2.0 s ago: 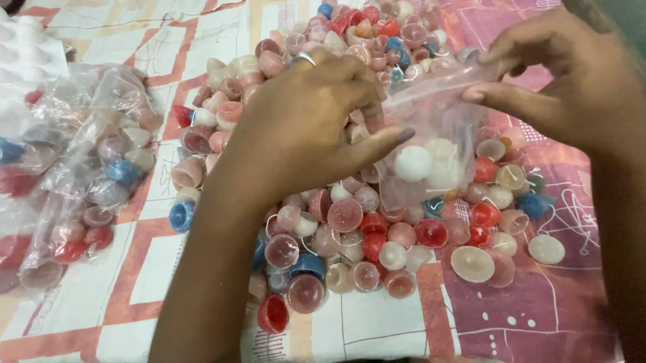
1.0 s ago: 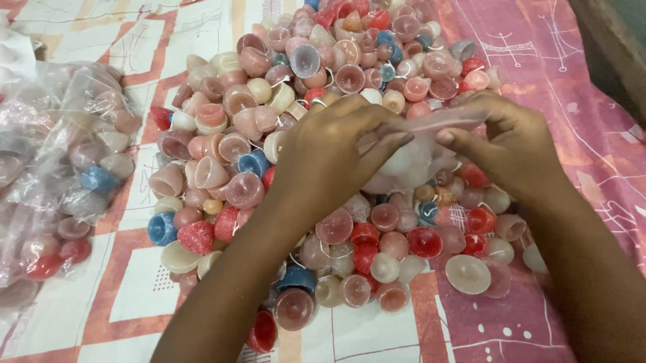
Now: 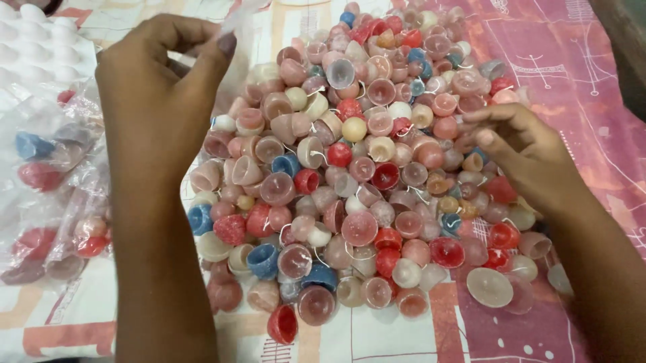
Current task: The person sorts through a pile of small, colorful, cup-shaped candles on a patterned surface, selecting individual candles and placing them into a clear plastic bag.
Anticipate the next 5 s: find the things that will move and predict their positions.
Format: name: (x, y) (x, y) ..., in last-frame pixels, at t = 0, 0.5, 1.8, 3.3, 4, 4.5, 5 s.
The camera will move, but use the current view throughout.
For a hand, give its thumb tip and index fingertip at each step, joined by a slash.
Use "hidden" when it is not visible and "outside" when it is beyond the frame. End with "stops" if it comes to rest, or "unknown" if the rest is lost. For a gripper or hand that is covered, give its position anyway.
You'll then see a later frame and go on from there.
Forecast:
clear zip bag with white candles: (220, 66) hidden (133, 134) stops
right hand: (478, 134)/(472, 119) (478, 151)/(465, 143) (480, 162)/(471, 151) outside outside outside outside

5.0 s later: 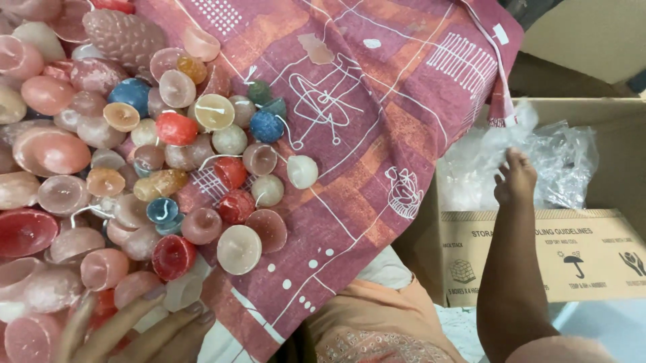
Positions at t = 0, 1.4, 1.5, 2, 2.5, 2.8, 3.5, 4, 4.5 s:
empty clear zip bag: (502, 139) (14, 236) (2, 215) outside outside outside outside outside outside
left hand: (179, 340)/(196, 319) outside outside outside outside outside outside outside outside
right hand: (508, 151)/(508, 150) outside/(38, 182) outside/(44, 174) outside (36, 272)/(5, 283) (46, 255)/(15, 270) outside (121, 306)/(96, 289) (149, 269)/(110, 260)

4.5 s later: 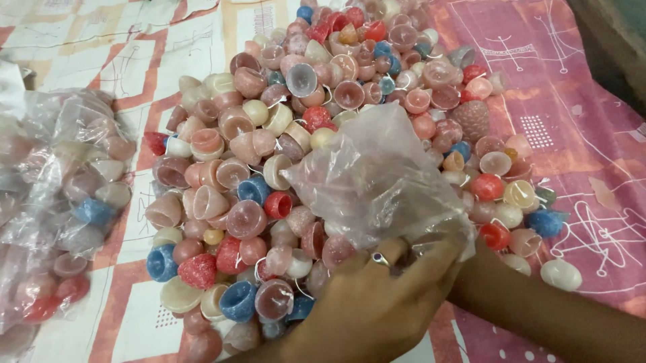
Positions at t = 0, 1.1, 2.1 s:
empty clear zip bag: (378, 184) (403, 175) (389, 138)
left hand: (435, 286)/(451, 257) (432, 277)/(460, 238) (286, 181)/(345, 103)
right hand: (403, 245)/(391, 224) (401, 279)/(389, 264) (455, 177)/(430, 151)

